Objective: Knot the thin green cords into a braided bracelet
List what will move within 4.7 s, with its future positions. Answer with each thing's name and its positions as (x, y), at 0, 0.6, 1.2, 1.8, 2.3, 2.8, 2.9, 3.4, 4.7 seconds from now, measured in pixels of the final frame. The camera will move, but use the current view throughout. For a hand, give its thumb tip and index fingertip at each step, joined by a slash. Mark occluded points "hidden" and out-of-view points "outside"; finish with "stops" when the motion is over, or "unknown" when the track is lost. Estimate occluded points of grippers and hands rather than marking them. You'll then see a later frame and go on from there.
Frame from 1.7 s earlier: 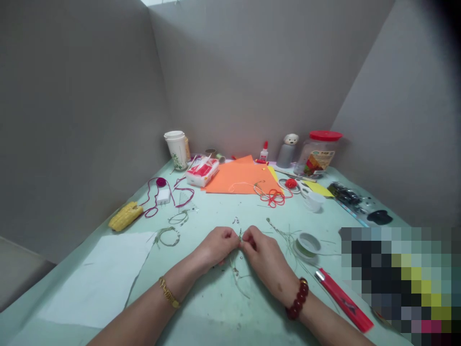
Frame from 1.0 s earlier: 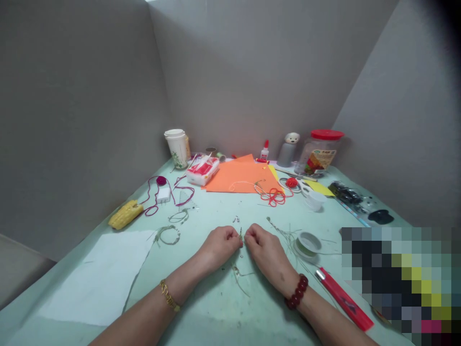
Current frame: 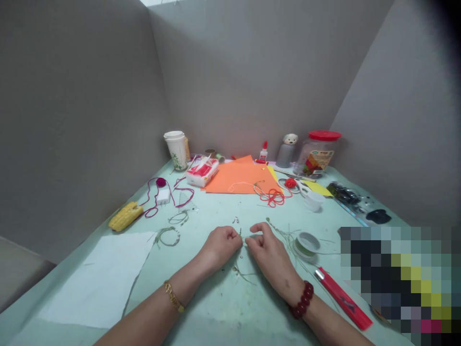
thin green braided cord: (241, 241) (240, 240) (244, 244) (240, 250) (239, 250) (240, 250) (240, 247) (241, 243) (240, 244)
right hand: (252, 240)/(250, 236) (248, 247)/(239, 247) (257, 314)/(260, 330) (248, 325)/(253, 339) (238, 334)/(243, 336) (281, 339)/(274, 330) (284, 293)/(276, 288) (248, 239)/(242, 238) (248, 240)/(246, 246)

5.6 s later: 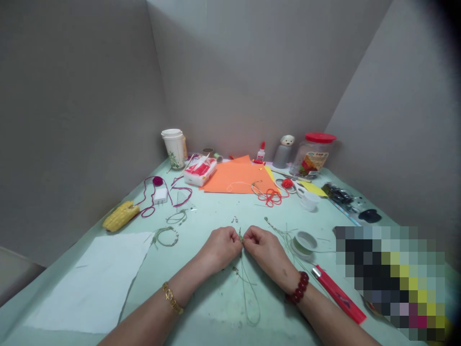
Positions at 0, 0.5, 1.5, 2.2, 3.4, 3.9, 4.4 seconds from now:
left hand: (237, 243)/(236, 247) (237, 244)/(237, 248) (238, 241)/(239, 245) (241, 243)/(239, 248) (242, 247)/(241, 249) (247, 252)/(243, 253) (243, 252)/(243, 251)

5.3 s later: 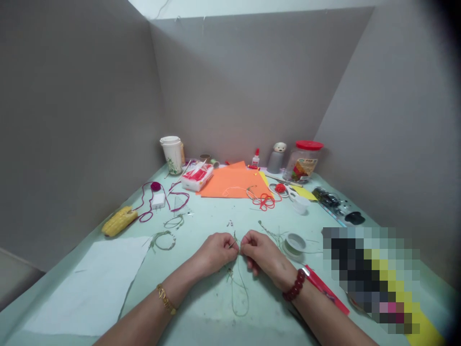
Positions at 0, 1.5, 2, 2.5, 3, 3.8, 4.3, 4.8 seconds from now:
left hand: (235, 253)/(236, 253) (236, 247)/(233, 250) (236, 246)/(235, 251) (239, 246)/(233, 249) (233, 249)/(231, 253) (227, 246)/(231, 249) stops

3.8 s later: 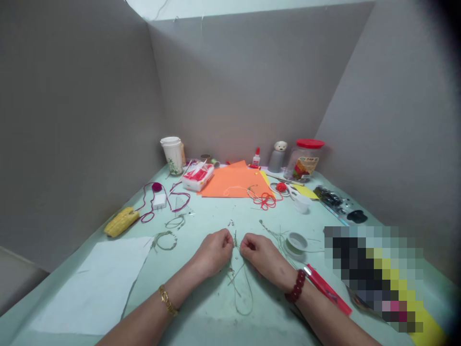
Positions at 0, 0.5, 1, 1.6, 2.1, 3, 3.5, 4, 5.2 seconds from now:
right hand: (245, 250)/(244, 255) (247, 249)/(243, 247) (250, 248)/(245, 253) (245, 251)/(242, 258) (254, 246)/(249, 250) (243, 243)/(241, 249) (244, 243)/(242, 247) (244, 240)/(246, 247) (243, 240)/(239, 244)

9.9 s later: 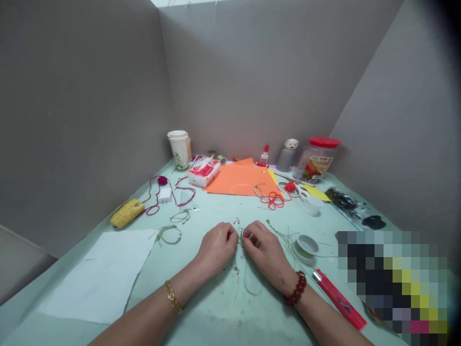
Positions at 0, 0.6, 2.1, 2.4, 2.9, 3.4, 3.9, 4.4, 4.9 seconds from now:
left hand: (233, 233)/(235, 241) (232, 233)/(235, 240) (233, 244)/(237, 244) (234, 244)/(238, 244) (234, 244)/(239, 244) (234, 244)/(238, 245) (233, 245)/(238, 245) (234, 244)/(238, 244) (237, 243)/(241, 245)
right hand: (248, 238)/(246, 242) (242, 256)/(240, 264) (249, 243)/(245, 245) (249, 243)/(245, 245) (251, 243)/(246, 244) (247, 241)/(245, 241) (267, 234)/(269, 240) (249, 245)/(249, 249) (249, 245)/(251, 251)

